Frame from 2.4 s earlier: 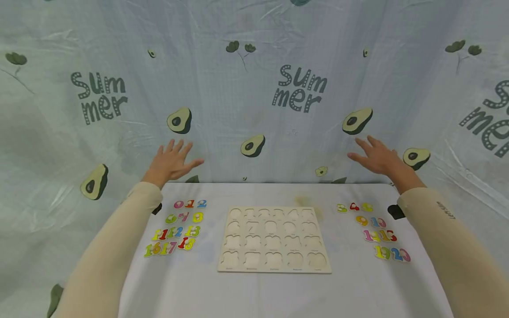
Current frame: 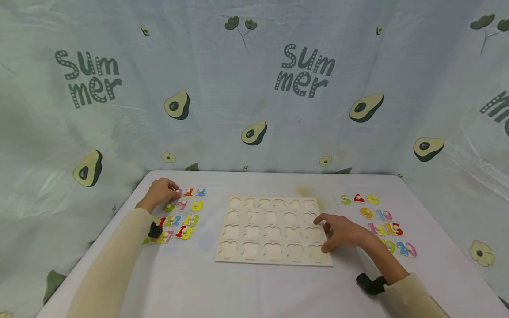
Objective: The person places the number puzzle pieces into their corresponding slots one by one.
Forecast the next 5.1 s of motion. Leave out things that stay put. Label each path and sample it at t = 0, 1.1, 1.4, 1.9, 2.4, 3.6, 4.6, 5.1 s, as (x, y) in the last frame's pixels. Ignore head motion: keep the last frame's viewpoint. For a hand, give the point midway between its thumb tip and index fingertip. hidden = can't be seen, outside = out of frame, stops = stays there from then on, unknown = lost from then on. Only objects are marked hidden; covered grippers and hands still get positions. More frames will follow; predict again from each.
pink number 0 puzzle piece: (178, 193) (180, 187) (186, 183) (204, 180) (223, 186) (235, 201) stops
left hand: (176, 193) (177, 187) (183, 183) (201, 181) (220, 186) (233, 200) stops

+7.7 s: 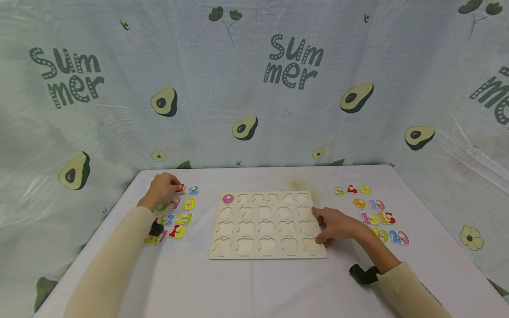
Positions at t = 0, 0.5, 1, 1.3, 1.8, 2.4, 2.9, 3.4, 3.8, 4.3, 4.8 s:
red number 1 puzzle piece: (181, 188) (185, 183) (197, 179) (208, 177) (224, 181) (235, 187) (241, 191) (241, 198) stops
left hand: (177, 187) (181, 182) (193, 178) (204, 178) (220, 181) (231, 186) (237, 190) (238, 196) stops

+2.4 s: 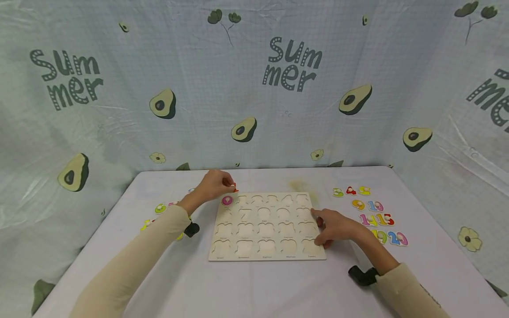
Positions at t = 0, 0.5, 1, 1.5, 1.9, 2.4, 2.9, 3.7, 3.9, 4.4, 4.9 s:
red number 1 puzzle piece: (235, 189) (240, 193) (241, 199) stops
left hand: (230, 188) (236, 192) (237, 198) (237, 200) (239, 200) (239, 201) (240, 201) (238, 196) (225, 185) (196, 181) (191, 188)

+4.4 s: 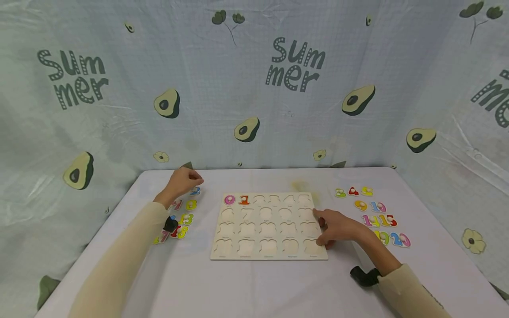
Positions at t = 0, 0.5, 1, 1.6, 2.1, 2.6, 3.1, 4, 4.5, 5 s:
blue number 2 puzzle piece: (196, 191) (196, 191) (196, 190) (197, 191) (199, 188) (205, 183) (218, 184) (246, 188) (258, 194) (261, 197)
left hand: (199, 180) (194, 187) (193, 190) (193, 189) (195, 187) (201, 184) (213, 183) (240, 189) (253, 193) (258, 195)

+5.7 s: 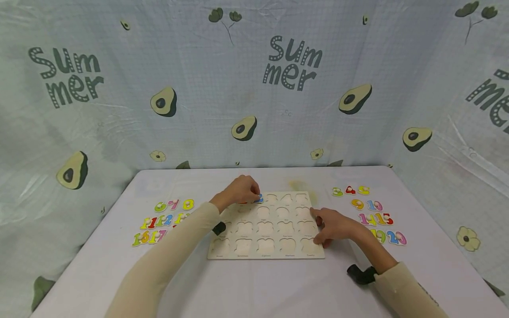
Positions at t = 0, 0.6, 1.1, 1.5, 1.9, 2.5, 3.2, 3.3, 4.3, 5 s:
left hand: (256, 197) (255, 198) (255, 199) (259, 195) (241, 197) (219, 214) (218, 225) stops
right hand: (308, 227) (308, 227) (308, 227) (308, 228) (308, 227) (309, 227) (309, 226) (309, 226) (319, 192) (330, 184)

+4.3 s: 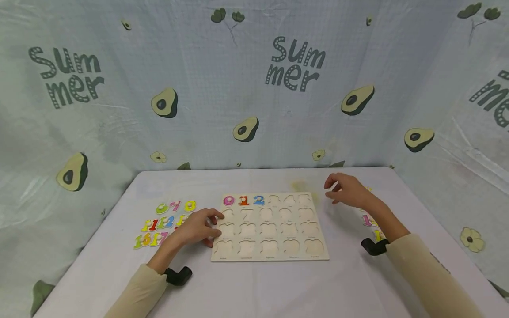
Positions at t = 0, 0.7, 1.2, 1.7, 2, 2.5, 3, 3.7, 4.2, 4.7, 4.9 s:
green number 3 puzzle piece: (340, 193) (340, 193) (341, 193) (341, 193) (339, 192) (335, 187) (315, 184) (288, 192) (277, 199) stops
right hand: (322, 193) (333, 186) (335, 192) (334, 193) (334, 191) (330, 185) (311, 182) (283, 190) (274, 197) stops

